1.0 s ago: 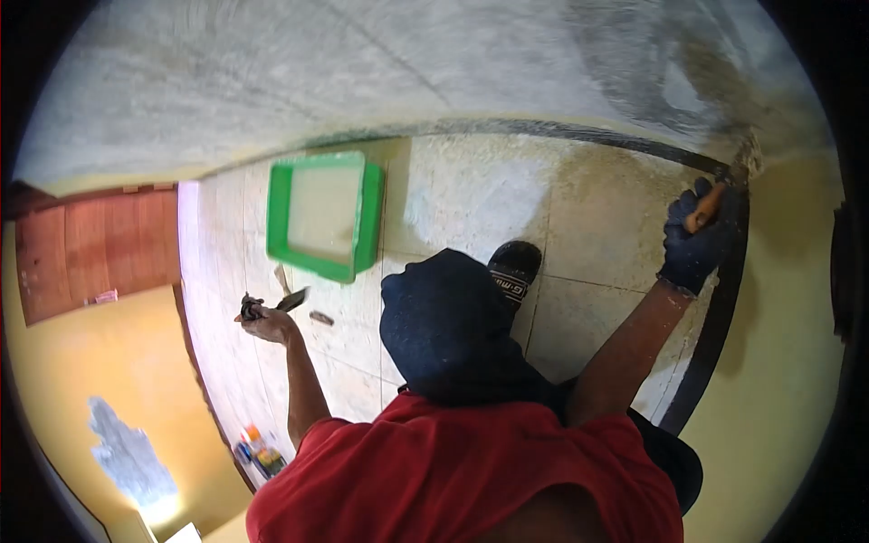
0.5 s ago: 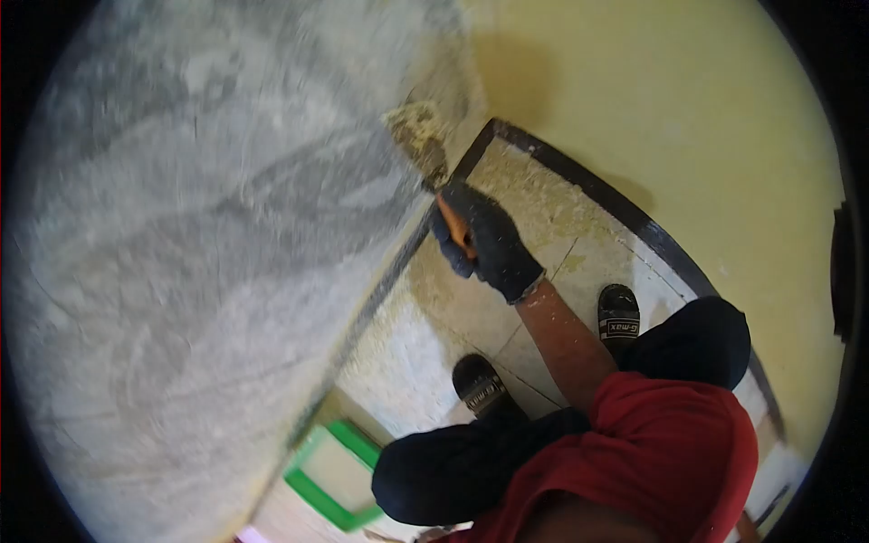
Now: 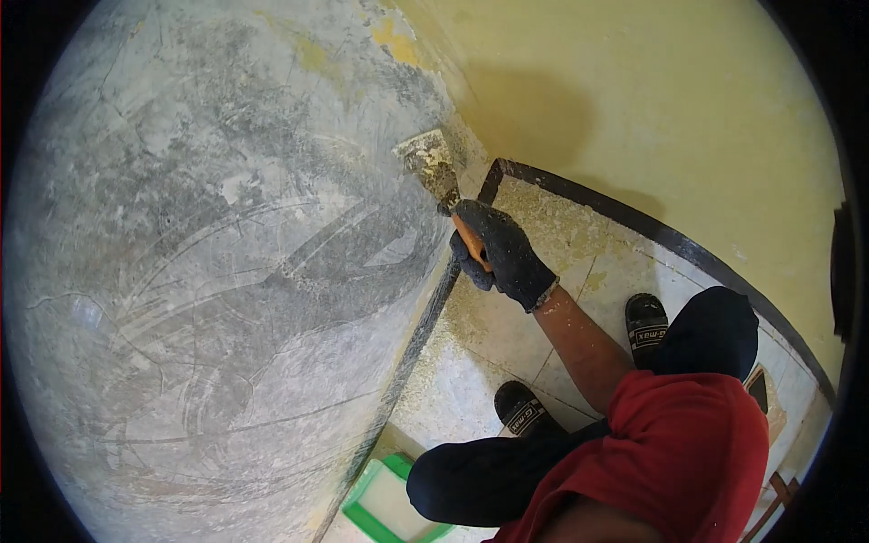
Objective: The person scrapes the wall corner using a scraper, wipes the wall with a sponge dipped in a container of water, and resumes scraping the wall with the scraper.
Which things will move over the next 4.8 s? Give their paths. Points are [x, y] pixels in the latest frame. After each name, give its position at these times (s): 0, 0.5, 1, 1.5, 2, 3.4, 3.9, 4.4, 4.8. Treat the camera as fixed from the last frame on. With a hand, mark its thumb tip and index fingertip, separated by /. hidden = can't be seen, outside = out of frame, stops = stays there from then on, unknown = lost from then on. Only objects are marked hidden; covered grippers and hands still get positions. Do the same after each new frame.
metal scraper with orange handle: [447, 195] [428, 126] [417, 113] [426, 107] [416, 94] [391, 75] [401, 88] [398, 75] [390, 73]
left hand: [371, 499]/[375, 497] [333, 425]/[327, 414] [430, 108]/[445, 124] [438, 105]/[446, 121] [432, 88]/[448, 105] [405, 80]/[418, 103] [414, 75]/[428, 99] [405, 61]/[421, 87] [402, 78]/[418, 104]
right hand: [474, 210]/[461, 242] [445, 135]/[439, 165] [438, 160]/[438, 148] [460, 158]/[453, 132] [444, 156]/[429, 120] [427, 132]/[413, 125] [433, 134]/[430, 121] [430, 131]/[425, 115] [422, 142]/[415, 122]

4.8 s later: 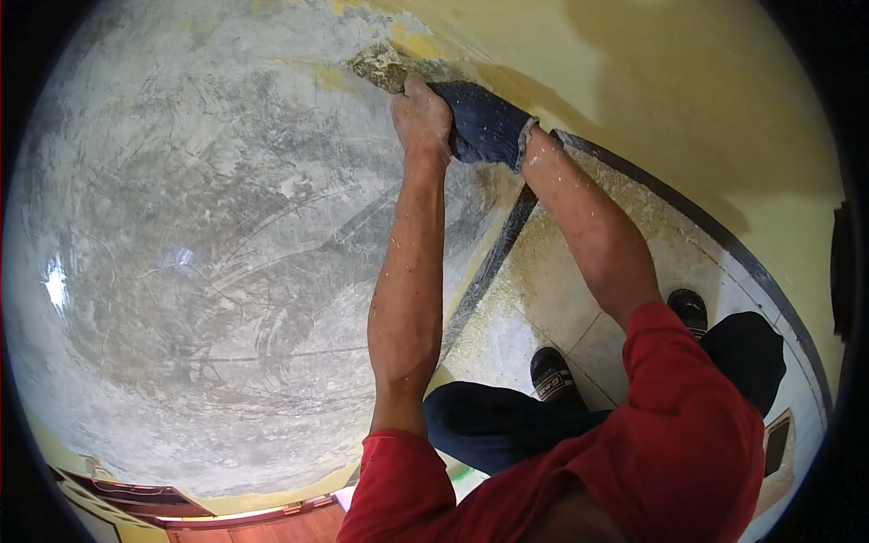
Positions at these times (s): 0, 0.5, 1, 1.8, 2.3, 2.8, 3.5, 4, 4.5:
metal scraper with orange handle: [399, 80] [403, 79] [412, 90] [412, 89] [399, 50] [426, 97] [421, 94] [430, 105] [419, 89]
left hand: [410, 83]/[436, 99] [412, 83]/[433, 105] [424, 75]/[437, 91] [421, 74]/[432, 89] [420, 59]/[436, 78] [436, 85]/[443, 96] [430, 88]/[440, 107] [441, 88]/[447, 110] [439, 88]/[447, 103]
right hand: [434, 138]/[424, 122] [430, 137]/[417, 117] [442, 141]/[428, 120] [434, 125]/[424, 114] [436, 116]/[427, 101] [450, 138]/[441, 121] [447, 143]/[434, 127] [454, 136]/[445, 123] [451, 142]/[444, 129]

